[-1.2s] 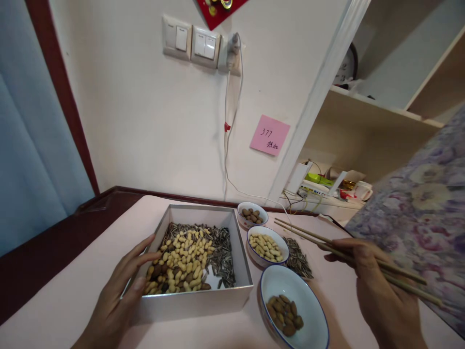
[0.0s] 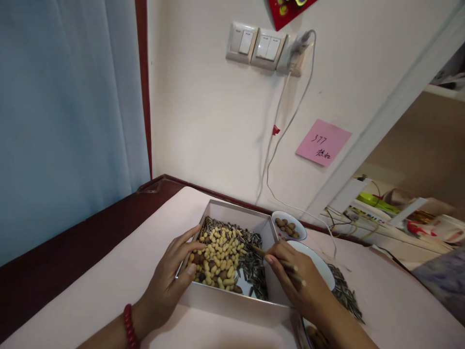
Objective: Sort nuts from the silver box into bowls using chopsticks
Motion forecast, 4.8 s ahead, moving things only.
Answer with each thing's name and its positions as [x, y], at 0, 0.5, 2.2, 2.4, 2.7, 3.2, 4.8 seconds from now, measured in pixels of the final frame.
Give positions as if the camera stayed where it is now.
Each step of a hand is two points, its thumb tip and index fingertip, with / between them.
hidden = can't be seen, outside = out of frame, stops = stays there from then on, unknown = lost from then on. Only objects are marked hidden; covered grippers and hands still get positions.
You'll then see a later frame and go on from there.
pair of wooden chopsticks: [275, 260] [274, 259] [433, 303] [421, 298] [307, 260] [279, 246] [387, 276]
right hand: [269, 255]/[269, 267] [268, 255]/[267, 264] [438, 297]/[412, 292] [440, 296]/[407, 284] [303, 249]/[299, 263] [271, 235]/[278, 250] [395, 268]/[370, 265]

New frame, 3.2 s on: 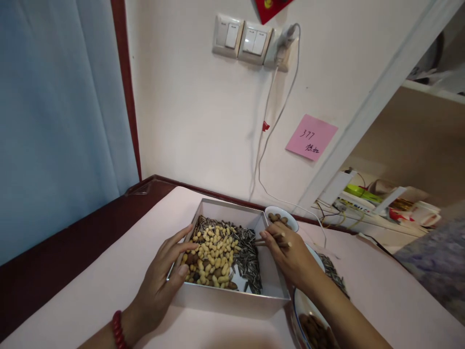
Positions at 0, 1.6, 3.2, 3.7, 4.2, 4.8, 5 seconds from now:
pair of wooden chopsticks: [270, 241] [369, 262] [277, 248] [449, 300] [403, 281] [281, 253] [278, 252]
right hand: [262, 230]/[270, 245] [376, 253]/[354, 253] [271, 239]/[276, 256] outside/[436, 286] [413, 275]/[386, 265] [271, 242]/[276, 259] [267, 240]/[273, 258]

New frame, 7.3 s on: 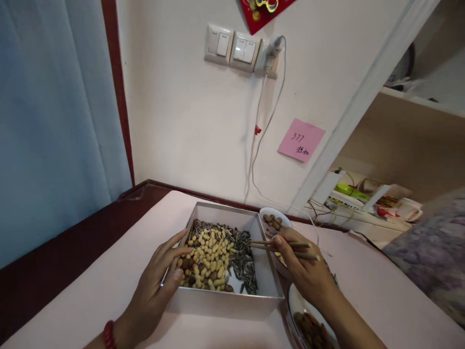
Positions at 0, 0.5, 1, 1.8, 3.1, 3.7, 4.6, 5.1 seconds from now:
pair of wooden chopsticks: [282, 248] [408, 273] [354, 269] [267, 254] [374, 277] [263, 264] [278, 268] [264, 262]
right hand: [276, 236]/[276, 253] [417, 260]/[391, 259] [353, 257]/[336, 257] [262, 242]/[265, 261] [369, 263]/[347, 260] [258, 253]/[259, 271] [276, 257]/[282, 280] [260, 253]/[262, 270]

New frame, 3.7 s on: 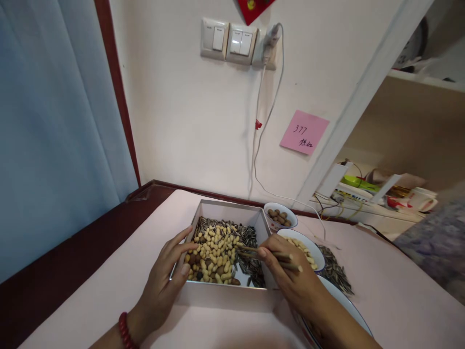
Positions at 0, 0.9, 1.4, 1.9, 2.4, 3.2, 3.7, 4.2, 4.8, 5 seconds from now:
pair of wooden chopsticks: [267, 257] [283, 260] [269, 256] [308, 263] [417, 279] [276, 260] [296, 266] [414, 276] [291, 260] [275, 252]
right hand: [262, 247]/[264, 264] [280, 250]/[287, 272] [264, 247]/[266, 263] [311, 254]/[305, 270] [424, 262]/[398, 262] [271, 253]/[274, 271] [297, 258]/[295, 276] [429, 267]/[401, 263] [285, 250]/[288, 268] [269, 242]/[272, 260]

